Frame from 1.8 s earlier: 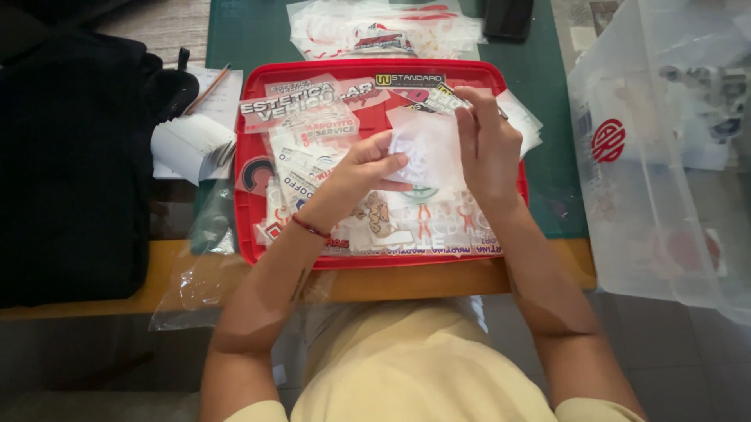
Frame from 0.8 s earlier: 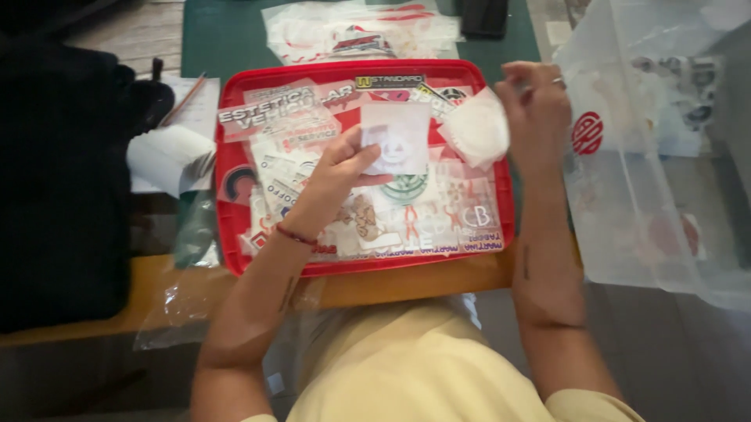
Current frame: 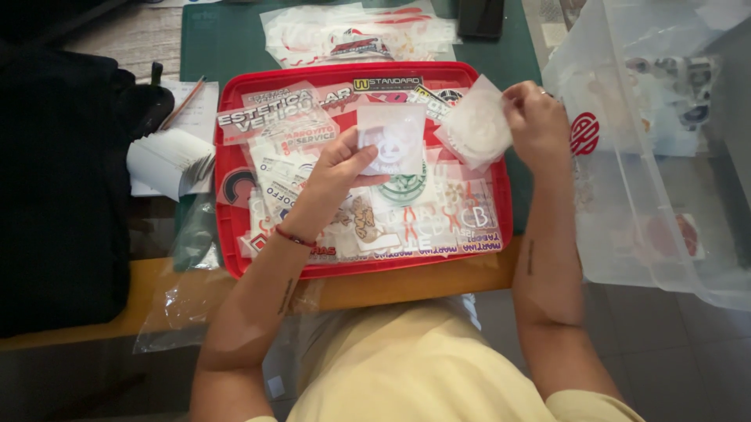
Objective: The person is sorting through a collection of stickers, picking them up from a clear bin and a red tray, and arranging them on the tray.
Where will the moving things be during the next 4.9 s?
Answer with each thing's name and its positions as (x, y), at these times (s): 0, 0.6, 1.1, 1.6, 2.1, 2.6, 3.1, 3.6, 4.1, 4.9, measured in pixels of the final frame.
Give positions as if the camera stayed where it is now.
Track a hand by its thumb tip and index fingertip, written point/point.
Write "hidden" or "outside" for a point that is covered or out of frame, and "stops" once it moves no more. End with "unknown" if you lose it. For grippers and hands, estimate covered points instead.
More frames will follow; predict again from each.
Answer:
stack of translucent white stickers: (391, 138) (392, 138) (391, 138) (391, 138) (366, 126) (352, 111) (351, 107) (377, 124) stops
translucent sticker with white round logo: (476, 117) (482, 124) (487, 114) (492, 104) (413, 56) (364, 84) hidden hidden hidden hidden
left hand: (375, 149)/(381, 128) (378, 149)/(387, 139) (378, 148)/(387, 135) (377, 148)/(387, 129) (356, 134)/(358, 111) (339, 125)/(340, 101) (341, 123)/(346, 106) (360, 132)/(366, 118) stops
right hand: (509, 105)/(509, 95) (519, 99)/(511, 98) (518, 85)/(513, 79) (530, 75)/(518, 71) (435, 136)/(446, 70) (372, 175)/(381, 112) (369, 180)/(383, 117) (413, 136)/(416, 119) (407, 142)/(401, 130) (475, 160)/(494, 120)

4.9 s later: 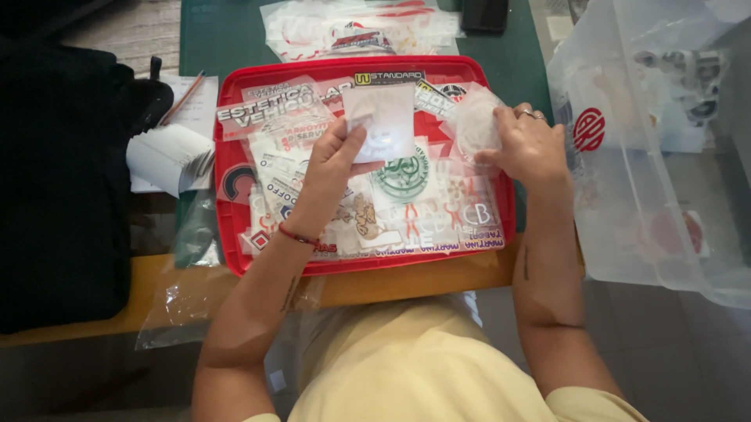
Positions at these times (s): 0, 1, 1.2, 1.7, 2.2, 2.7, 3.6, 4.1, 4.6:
stack of translucent white stickers: (380, 122) (376, 122) (374, 121) (373, 111) (369, 112) (370, 115) (371, 115) (366, 109) (384, 119)
translucent sticker with white round logo: (476, 123) (432, 111) (424, 107) (374, 110) hidden hidden hidden hidden hidden
translucent sticker with white round logo: hidden hidden hidden (483, 126) (483, 126) (480, 125) (451, 97) (389, 117) (390, 119)
left hand: (359, 130)/(368, 119) (357, 133)/(364, 121) (357, 129)/(365, 116) (347, 121)/(357, 100) (352, 119)/(358, 102) (355, 124)/(358, 105) (357, 124)/(359, 103) (355, 123)/(357, 100) (352, 134)/(361, 119)
right hand: (478, 155)/(497, 115) (438, 124)/(444, 115) (425, 130)/(427, 130) (400, 139)/(387, 141) (403, 138)/(385, 138) (488, 128)/(509, 88) (473, 104)/(475, 96) (393, 140)/(383, 159) (400, 137)/(372, 163)

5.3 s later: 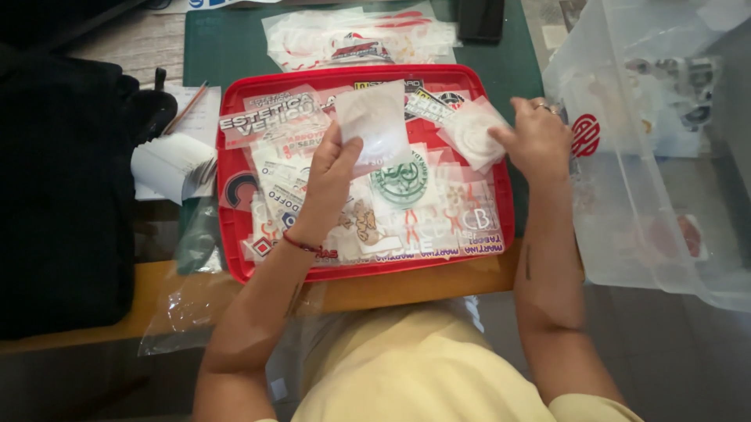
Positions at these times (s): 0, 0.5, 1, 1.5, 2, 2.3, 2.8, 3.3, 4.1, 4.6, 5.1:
left hand: (357, 142)/(354, 114) (355, 138)/(357, 114) (357, 137)/(361, 115) (365, 139)/(370, 119) stops
right hand: (491, 130)/(511, 104) (514, 113)/(514, 110) (510, 124)/(490, 88) (487, 137)/(459, 107) (475, 143)/(462, 115) (470, 145)/(461, 112) (473, 137)/(471, 104) (475, 137)/(472, 97) (475, 137)/(471, 100) (478, 140)/(459, 112) (472, 140)/(450, 121)

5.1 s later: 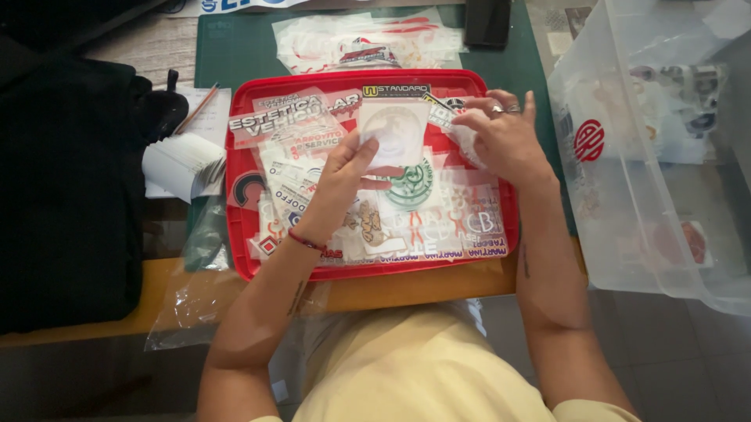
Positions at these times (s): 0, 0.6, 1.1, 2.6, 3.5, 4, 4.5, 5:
translucent sticker with white round logo: (474, 138) (475, 139) (488, 132) (433, 108) (399, 119) hidden hidden hidden
left hand: (374, 141)/(381, 124) (375, 142)/(381, 125) (373, 143)/(380, 126) (365, 137)/(373, 119) (380, 150)/(379, 128) (372, 139)/(375, 119) (386, 149)/(390, 134) (378, 149)/(385, 140)
right hand: (479, 144)/(457, 125) (468, 149)/(466, 126) (503, 106)/(506, 100) (433, 135)/(429, 138) (401, 148)/(394, 159) (408, 147)/(415, 142) (400, 164)/(422, 102) (390, 182)/(408, 111)

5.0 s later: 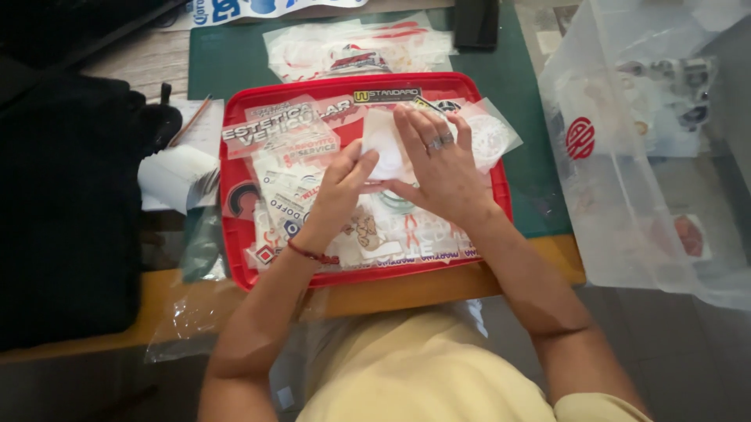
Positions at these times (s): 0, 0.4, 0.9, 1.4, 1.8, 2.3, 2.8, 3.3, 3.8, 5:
translucent sticker with white round logo: (488, 134) (488, 134) (481, 134) (489, 131) (499, 120) (409, 159) (398, 155) hidden hidden hidden
translucent sticker with white round logo: hidden hidden hidden hidden (483, 138) (483, 138) (483, 138) (483, 138) (484, 137) (499, 104)
right hand: (382, 185)/(395, 114) (416, 144)/(438, 77) (490, 131)/(518, 119) (516, 117)/(520, 108) (533, 100)/(530, 96) (431, 135)/(430, 124) (425, 134)/(422, 126) (498, 111)/(504, 92) (506, 121)/(512, 114) (527, 89)/(524, 83)

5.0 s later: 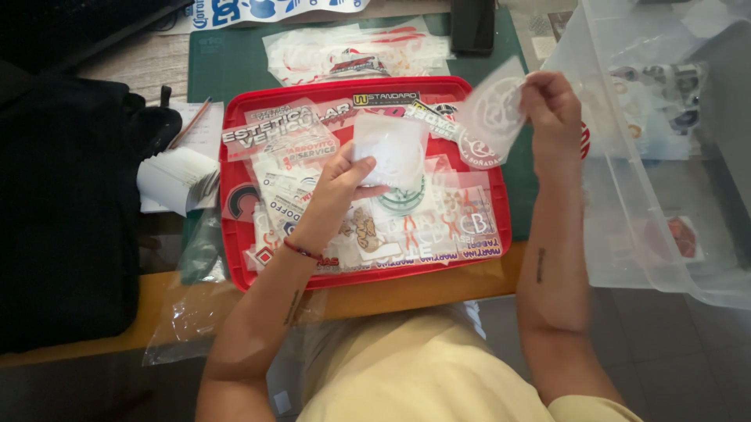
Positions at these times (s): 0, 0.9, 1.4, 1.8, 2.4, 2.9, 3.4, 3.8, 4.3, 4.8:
translucent sticker with white round logo: (494, 108) (398, 157) hidden hidden hidden hidden hidden hidden hidden hidden
translucent sticker with white round logo: (481, 145) (481, 145) (480, 142) (479, 98) (394, 156) hidden hidden hidden hidden hidden
left hand: (377, 159)/(374, 149) (362, 154)/(376, 149) (375, 159)/(375, 136) (374, 159)/(379, 143) (384, 157)/(382, 135) (375, 157)/(379, 139) (369, 165)/(372, 137) (366, 157)/(375, 123) (365, 157)/(371, 125) (364, 159)/(369, 129)
right hand: (521, 93)/(518, 87) (422, 135)/(414, 128) (495, 129)/(504, 110) (506, 99)/(506, 93) (410, 149)/(411, 121) (404, 150)/(400, 137) (410, 151)/(403, 132) (411, 151)/(410, 143) (408, 151)/(410, 146) (411, 144)/(411, 141)

